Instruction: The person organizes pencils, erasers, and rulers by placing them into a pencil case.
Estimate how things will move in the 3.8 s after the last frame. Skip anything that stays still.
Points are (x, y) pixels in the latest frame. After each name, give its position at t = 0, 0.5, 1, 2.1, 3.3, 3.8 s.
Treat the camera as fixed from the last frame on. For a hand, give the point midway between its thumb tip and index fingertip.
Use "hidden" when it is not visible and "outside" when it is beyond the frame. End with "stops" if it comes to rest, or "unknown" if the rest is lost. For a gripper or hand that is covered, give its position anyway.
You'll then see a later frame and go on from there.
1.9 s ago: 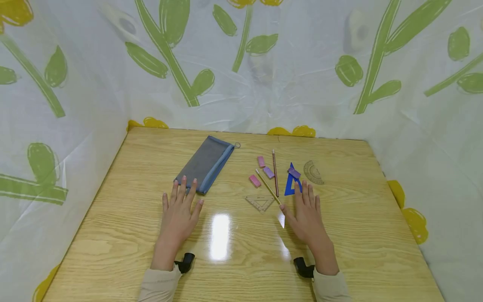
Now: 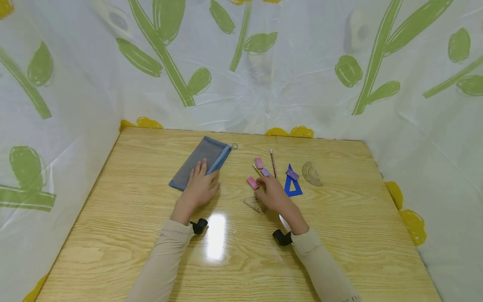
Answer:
blue mesh pencil case: (200, 163) (200, 163) (207, 165) (221, 167) (225, 166) (227, 167)
bright pink eraser: (252, 183) (251, 183) (251, 183) (245, 161) (240, 158) (239, 160)
left hand: (218, 177) (214, 173) (210, 167) (211, 162) (215, 161) (218, 162)
right hand: (254, 187) (251, 188) (252, 186) (244, 163) (240, 161) (239, 163)

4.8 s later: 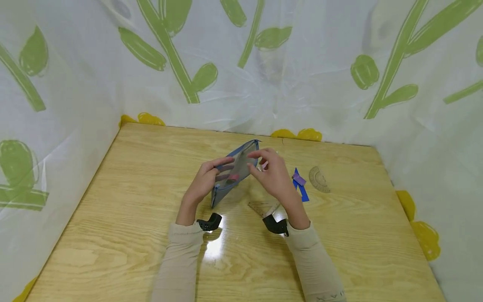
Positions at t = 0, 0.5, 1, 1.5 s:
right hand: (246, 162) (262, 156) (277, 157) (273, 171)

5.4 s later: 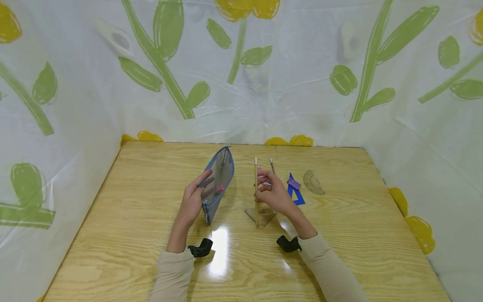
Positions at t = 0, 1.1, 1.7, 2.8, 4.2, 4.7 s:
yellow pencil: (256, 192) (249, 166) (230, 173) (219, 179) (217, 182) (217, 182)
right hand: (255, 184) (250, 164) (231, 167) (227, 171) (264, 189) (272, 186)

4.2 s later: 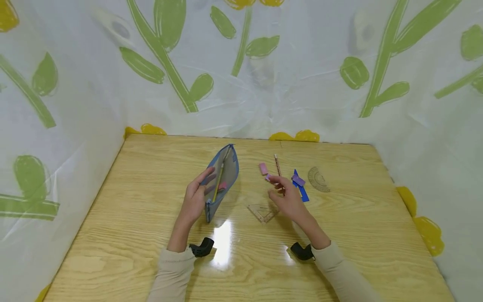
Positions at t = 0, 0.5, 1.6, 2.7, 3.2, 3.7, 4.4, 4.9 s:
blue mesh pencil case: (222, 181) (222, 181) (216, 185) (215, 188) stops
light purple eraser: (269, 179) (269, 179) (271, 180) (266, 181) (245, 180) (227, 179) (223, 189) (227, 191)
left hand: (206, 176) (206, 176) (200, 182) (199, 184) stops
right hand: (267, 185) (276, 183) (271, 187) (267, 184) (247, 184) (230, 183) (226, 190) (225, 193)

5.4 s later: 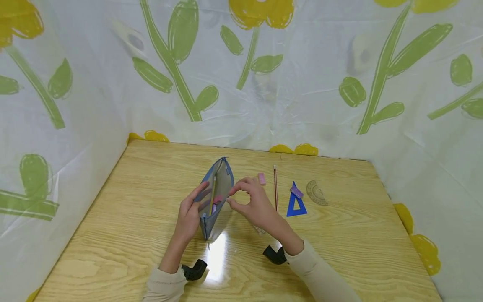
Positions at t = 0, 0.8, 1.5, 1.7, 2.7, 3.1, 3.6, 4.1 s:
clear triangle ruler: (258, 229) (258, 229) (258, 229) (259, 224) (254, 222) (254, 223) (248, 216) (233, 190)
right hand: (227, 200) (252, 217) (265, 222) (264, 225) (259, 232) (255, 236) (250, 222) (232, 195)

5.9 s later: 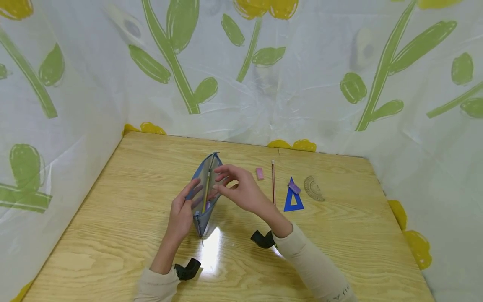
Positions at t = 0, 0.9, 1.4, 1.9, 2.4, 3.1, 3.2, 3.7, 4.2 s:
blue mesh pencil case: (206, 193) (196, 194) (194, 194) (196, 194) (196, 193) (200, 193) stops
light pink eraser: (260, 174) (260, 174) (260, 174) (260, 174) (260, 174) (258, 174) (257, 175) (251, 180) (246, 182)
left hand: (191, 189) (178, 192) (175, 192) (178, 191) (178, 190) (182, 191) stops
right hand: (214, 180) (244, 178) (258, 173) (263, 167) (264, 168) (257, 176) (255, 177) (249, 182) (242, 183)

